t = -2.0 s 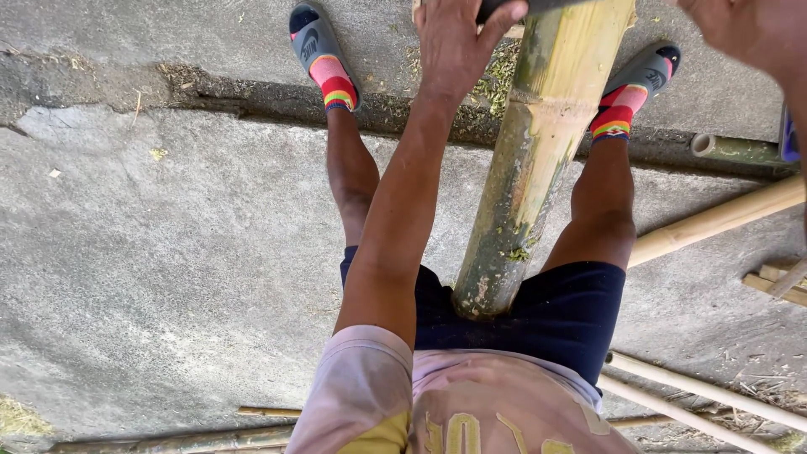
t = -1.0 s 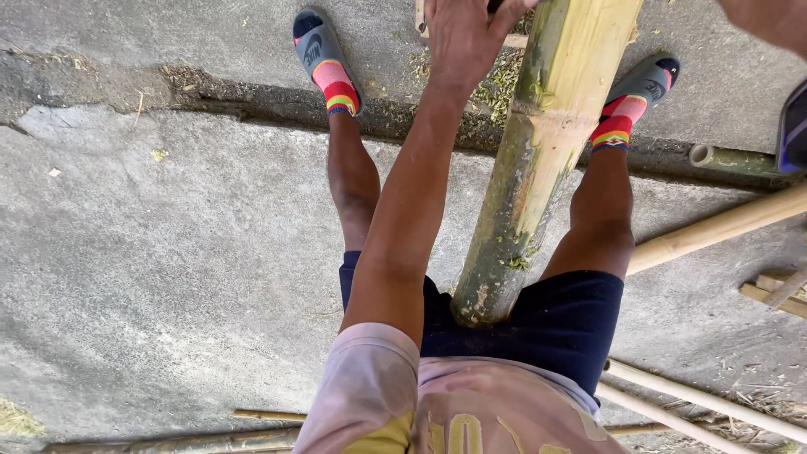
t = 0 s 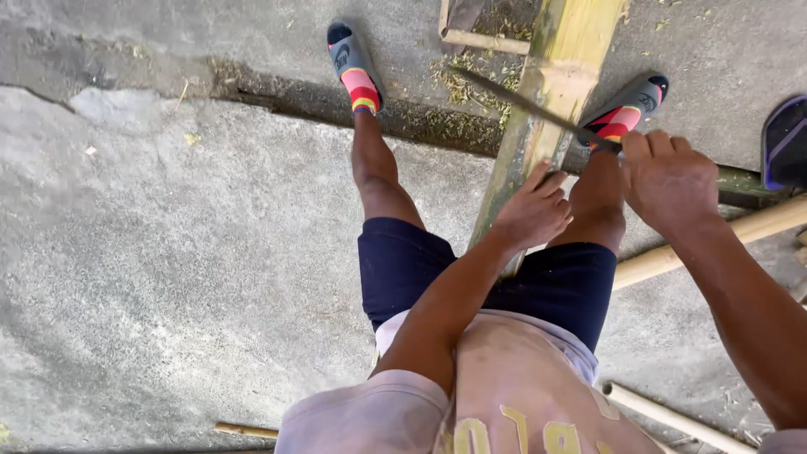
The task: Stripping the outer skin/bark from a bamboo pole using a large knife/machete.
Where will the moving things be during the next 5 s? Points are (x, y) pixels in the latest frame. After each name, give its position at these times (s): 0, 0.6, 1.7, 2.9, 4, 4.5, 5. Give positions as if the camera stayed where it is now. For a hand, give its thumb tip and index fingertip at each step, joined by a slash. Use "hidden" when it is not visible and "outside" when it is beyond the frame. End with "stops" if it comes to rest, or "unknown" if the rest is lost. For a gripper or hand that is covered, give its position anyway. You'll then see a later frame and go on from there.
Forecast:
long machete: (545, 113) (548, 114) (546, 121) (587, 105) (570, 105) (590, 127) (578, 116)
thick partly stripped bamboo pole: (540, 120) (540, 120) (540, 120) (531, 117) (530, 123) (525, 139) (525, 134)
left hand: (571, 224)/(552, 213) (554, 204)/(549, 201) (555, 207)/(551, 202) (542, 187)/(515, 136) (548, 182)/(493, 129) (531, 192)/(479, 137) (527, 176)/(488, 126)
right hand: (623, 167)/(640, 156) (655, 123)/(661, 115) (668, 123)/(671, 115) (546, 157)/(548, 157) (527, 180)/(514, 176) (532, 194)/(523, 195) (530, 181)/(531, 187)

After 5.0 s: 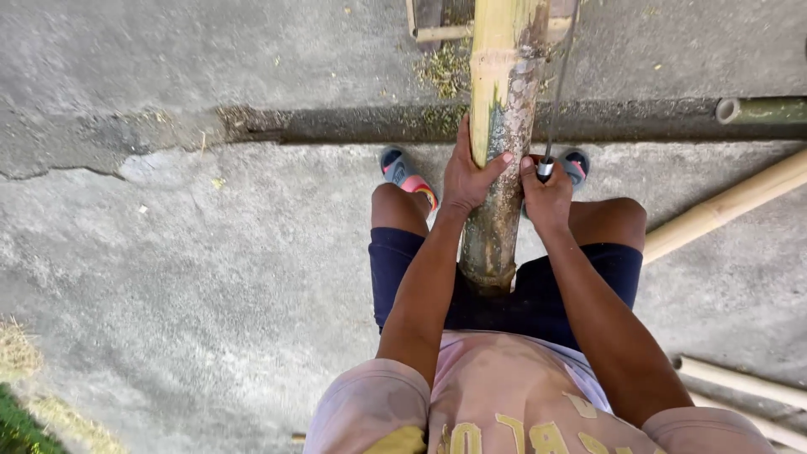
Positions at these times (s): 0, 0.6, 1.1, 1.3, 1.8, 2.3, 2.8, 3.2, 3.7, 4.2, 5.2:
long machete: (562, 73) (501, 98) (521, 80) (572, 27) (504, 79) (520, 130) (529, 88) (528, 84) (525, 90) (528, 57) (521, 55)
thick partly stripped bamboo pole: (503, 111) (524, 93) (517, 90) (517, 87) (520, 103) (526, 89) stops
left hand: (513, 156)/(465, 111) (543, 131)/(476, 121) (540, 130)/(466, 116) (541, 133)/(465, 121) (544, 138)/(471, 128) (470, 131)/(462, 108) (468, 72)/(455, 79) (466, 61)/(454, 69) (466, 60)/(448, 74) (458, 54)/(452, 53) (456, 37)/(451, 39)
right hand: (524, 158)/(529, 162) (572, 139)/(588, 131) (574, 106)/(591, 97) (584, 94)/(597, 97) (585, 117)/(597, 107) (588, 110)/(609, 124) (601, 81)/(618, 100) (599, 68)/(618, 91) (598, 76)/(620, 98) (607, 65)/(618, 79) (599, 58)/(611, 78)

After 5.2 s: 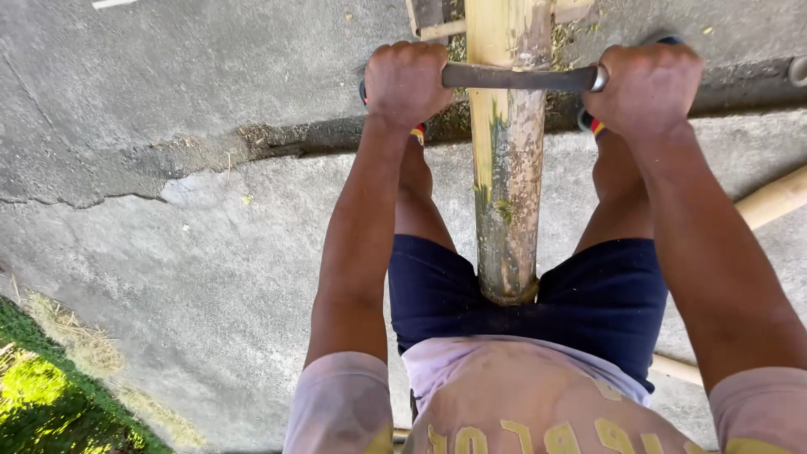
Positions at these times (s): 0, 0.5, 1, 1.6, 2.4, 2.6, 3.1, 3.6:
long machete: (511, 78) (509, 24) (514, 126) (521, 35) (533, 75) (528, 36) (520, 70) (511, 133)
left hand: (437, 70)/(432, 74) (441, 32)/(432, 20) (453, 108)/(439, 126) (459, 43)/(445, 41) (460, 64)/(445, 83) (458, 33)/(443, 35) (447, 58)/(435, 78) (449, 110)/(438, 125)
right hand: (605, 68)/(620, 89) (605, 16)/(620, 12) (615, 102)/(626, 123) (626, 34)/(646, 35) (650, 61)/(664, 68) (639, 46)/(649, 41) (616, 64)/(633, 65) (599, 131)/(609, 136)

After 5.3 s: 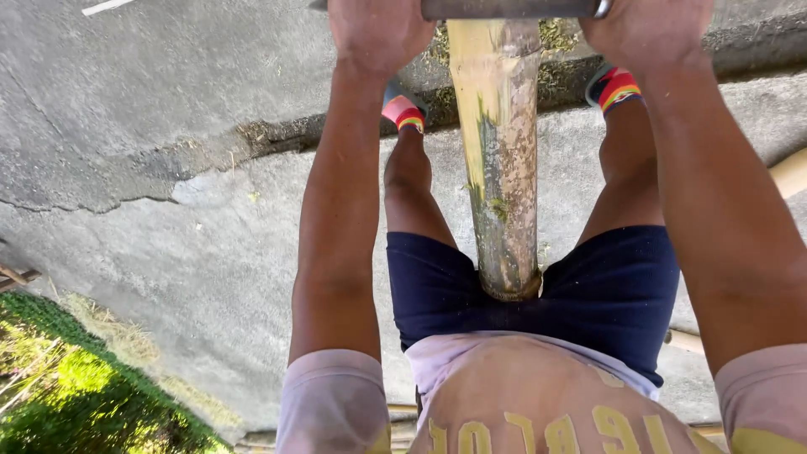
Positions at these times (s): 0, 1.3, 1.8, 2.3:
long machete: (494, 8) (506, 35) (496, 22) (487, 10)
left hand: (425, 4)/(409, 5) (428, 38)/(420, 33) unknown
right hand: (593, 13)/(620, 5) (616, 30)/(634, 26) unknown

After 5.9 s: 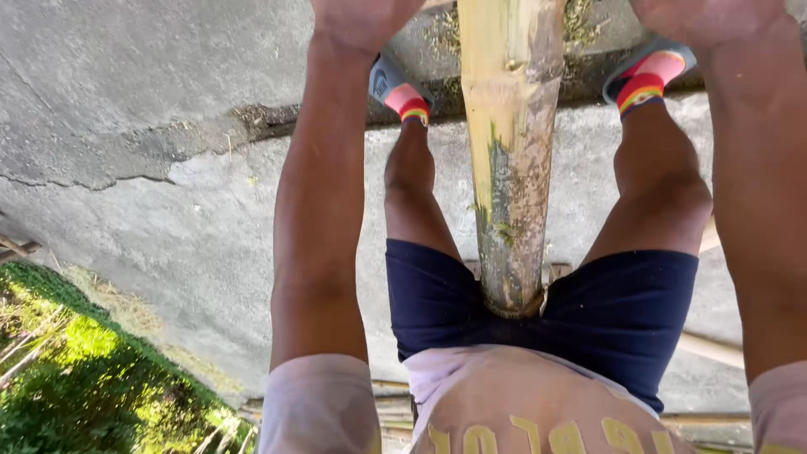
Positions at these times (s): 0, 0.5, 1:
right hand: (599, 71)/(653, 80) (641, 21)/(669, 39) (603, 49)/(658, 53)

